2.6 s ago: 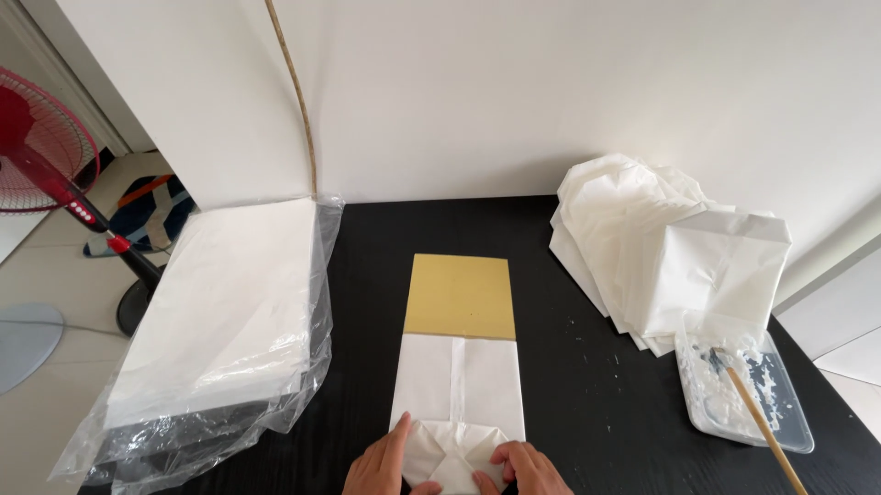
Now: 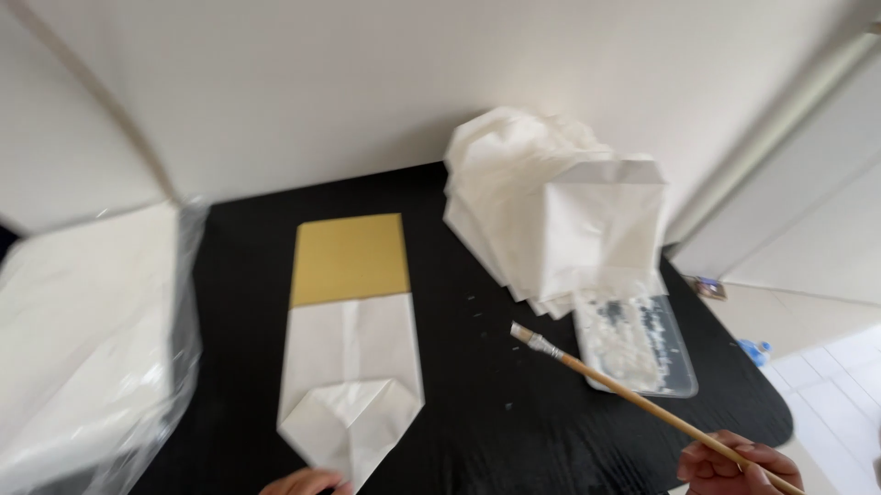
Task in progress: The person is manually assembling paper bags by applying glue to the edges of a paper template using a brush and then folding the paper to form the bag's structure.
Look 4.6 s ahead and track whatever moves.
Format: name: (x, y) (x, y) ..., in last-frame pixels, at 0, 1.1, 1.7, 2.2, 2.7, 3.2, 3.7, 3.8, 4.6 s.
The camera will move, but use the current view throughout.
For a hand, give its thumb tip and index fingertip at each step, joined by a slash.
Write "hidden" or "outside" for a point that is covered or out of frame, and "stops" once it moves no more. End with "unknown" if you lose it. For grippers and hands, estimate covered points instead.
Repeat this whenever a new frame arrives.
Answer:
long wooden glue brush: (658, 411) (560, 488) outside outside outside outside outside stops
white folded paper bag: hidden (336, 388) (343, 394) (348, 403) (347, 408) (356, 409) stops
right hand: (748, 465)/(733, 451) outside outside outside outside outside outside stops

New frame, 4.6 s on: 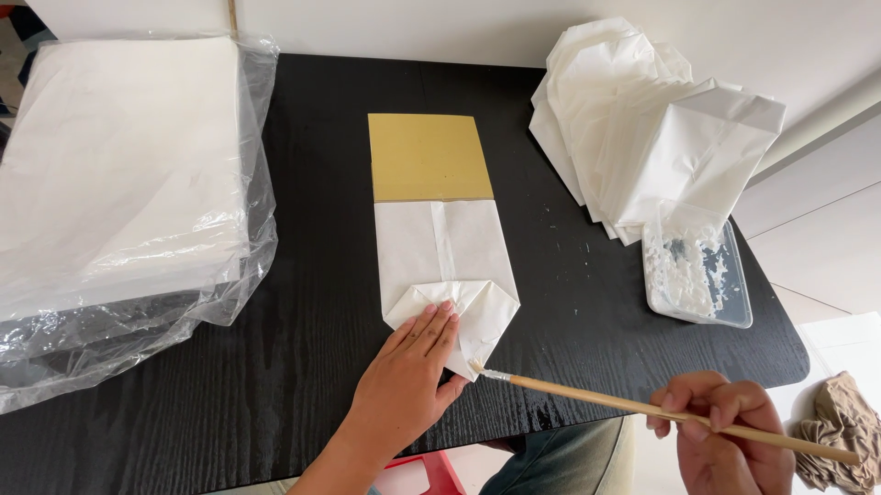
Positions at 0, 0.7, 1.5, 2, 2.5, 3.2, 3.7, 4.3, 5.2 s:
long wooden glue brush: (669, 414) (676, 423) (683, 411) (676, 402) (666, 383) (638, 359) (637, 342) (634, 349) (642, 362)
left hand: (466, 378)/(457, 317) (464, 379)/(457, 317) (465, 377)/(458, 317) (466, 381)/(458, 319) (465, 384)/(461, 306) (448, 375)/(452, 291) (456, 385)/(445, 294) stops
right hand: (688, 421)/(717, 425) (701, 433)/(730, 437) (709, 427)/(741, 429) (697, 417)/(728, 419) (698, 399)/(726, 400) (662, 368)/(687, 362) (680, 350)/(701, 342) (666, 354)/(690, 343) (704, 354)/(724, 346)

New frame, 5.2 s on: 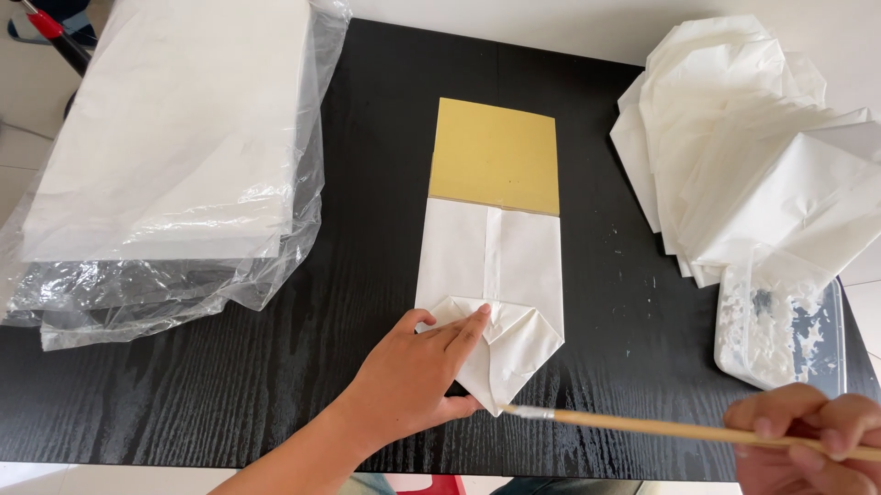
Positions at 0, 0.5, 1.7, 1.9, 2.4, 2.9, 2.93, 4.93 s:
long wooden glue brush: (699, 432) (656, 380) (707, 421) (704, 417) (708, 422) (705, 420) (709, 421) outside
left hand: (479, 403)/(486, 309) (479, 405)/(484, 309) (481, 398)/(488, 311) (480, 400)/(487, 312) (480, 401)/(492, 347) stops
right hand: (782, 441)/(813, 442) (695, 382)/(718, 384) (785, 437)/(818, 437) (760, 431)/(790, 434) (758, 436)/(791, 437) (756, 433)/(781, 432) (763, 436)/(788, 434) outside

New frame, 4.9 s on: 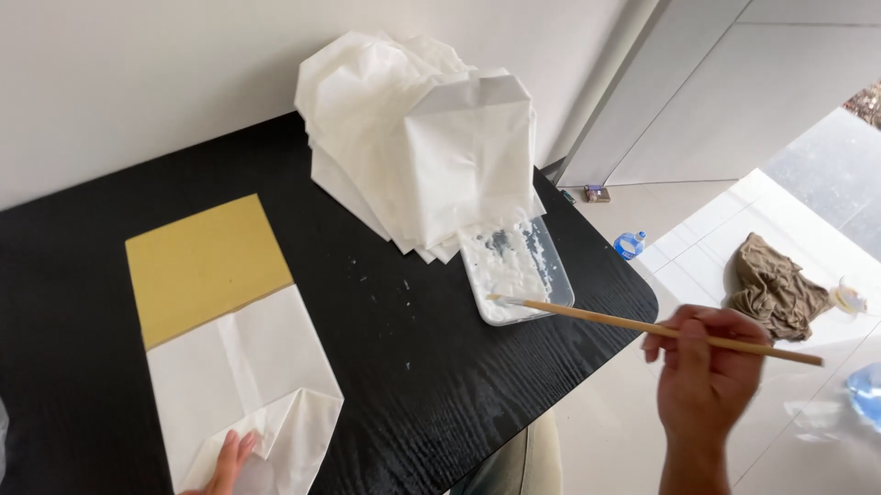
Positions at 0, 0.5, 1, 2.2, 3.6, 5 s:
long wooden glue brush: (655, 329) (637, 314) (665, 323) (380, 422) (415, 420) (361, 433)
white folded paper bag: hidden hidden (260, 413) (227, 463) stops
right hand: (697, 323)/(712, 323) (673, 305)/(685, 300) (714, 326)/(729, 309) (409, 395)/(404, 386) (449, 391)/(448, 385) (384, 407)/(386, 404)

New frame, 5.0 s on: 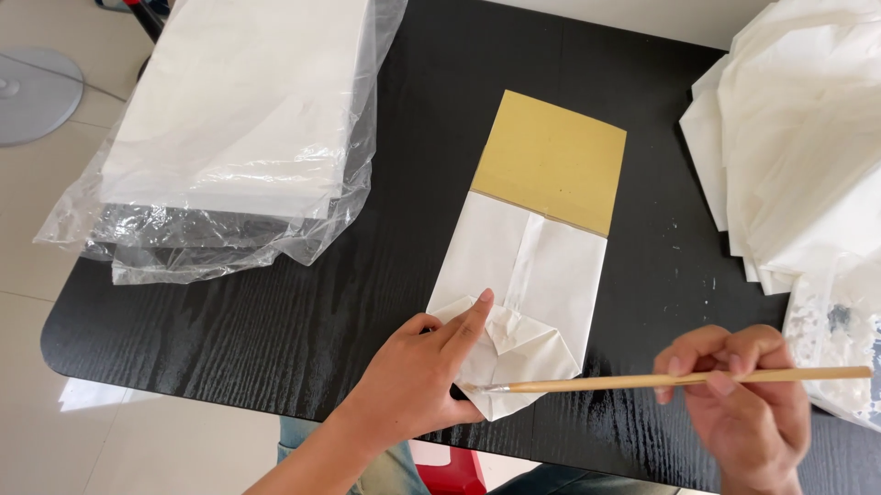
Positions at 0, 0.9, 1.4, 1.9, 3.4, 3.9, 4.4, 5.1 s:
long wooden glue brush: (668, 380) (703, 401) (715, 420) (714, 445) outside outside outside outside
white folded paper bag: (516, 304) (516, 304) (513, 305) (511, 305) (519, 298) (514, 291) (521, 293) (486, 342)
left hand: (492, 409)/(491, 297) (497, 406)/(490, 294) (495, 405)/(489, 297) (494, 407)/(489, 299) (497, 378)/(509, 269) (507, 353)/(520, 257) (507, 343)/(524, 297) (463, 437)/(480, 373)
right hand: (714, 377)/(735, 380) (776, 408)/(801, 409) (815, 436)/(849, 437) (802, 466)/(844, 468) outside outside outside (466, 460)/(494, 398)

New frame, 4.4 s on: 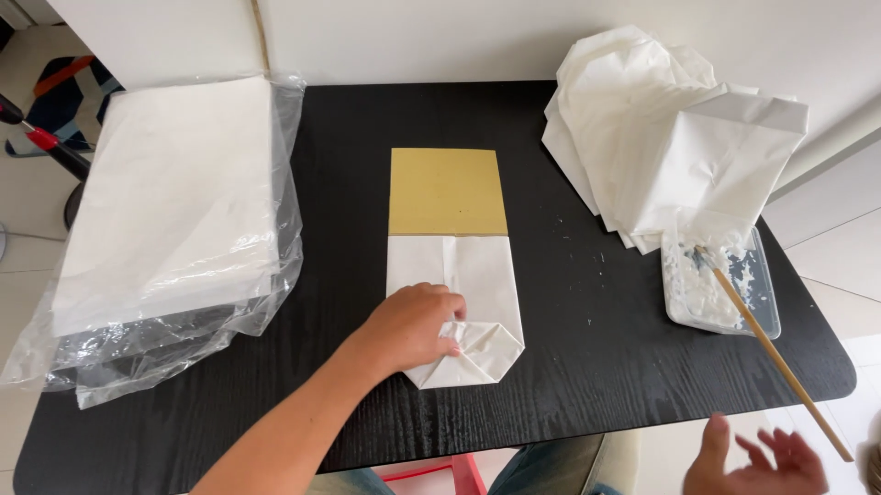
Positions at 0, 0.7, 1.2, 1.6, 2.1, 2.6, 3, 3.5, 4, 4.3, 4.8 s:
white folded paper bag: (454, 309) (433, 358) (425, 379) (420, 375) (423, 367) (421, 360) (418, 345) (413, 407) (343, 381) (343, 376) (402, 331)
yellow cardboard template: (446, 191) (446, 191) (446, 191) (446, 191) (416, 229) (415, 235) (416, 209) (426, 310) (417, 313) (423, 307) (465, 265)
left hand: (454, 355)/(459, 313) (434, 446)/(433, 385) (446, 397)/(420, 344) (469, 404)/(425, 350) (470, 394)/(423, 338) (484, 374)/(438, 302) (473, 354)/(436, 286) (411, 363)/(380, 330) (485, 373)/(389, 303) (423, 354)/(395, 304) (371, 345)/(363, 359)
right hand: (710, 408)/(785, 431) (446, 469)/(453, 404) (463, 475)/(460, 421) (470, 353)/(467, 306) (420, 209)/(435, 189) (408, 189)/(437, 183) (427, 189)/(460, 178) (446, 319)/(455, 298) (409, 235)/(442, 223) (419, 222)/(450, 227) (491, 164)/(517, 203)

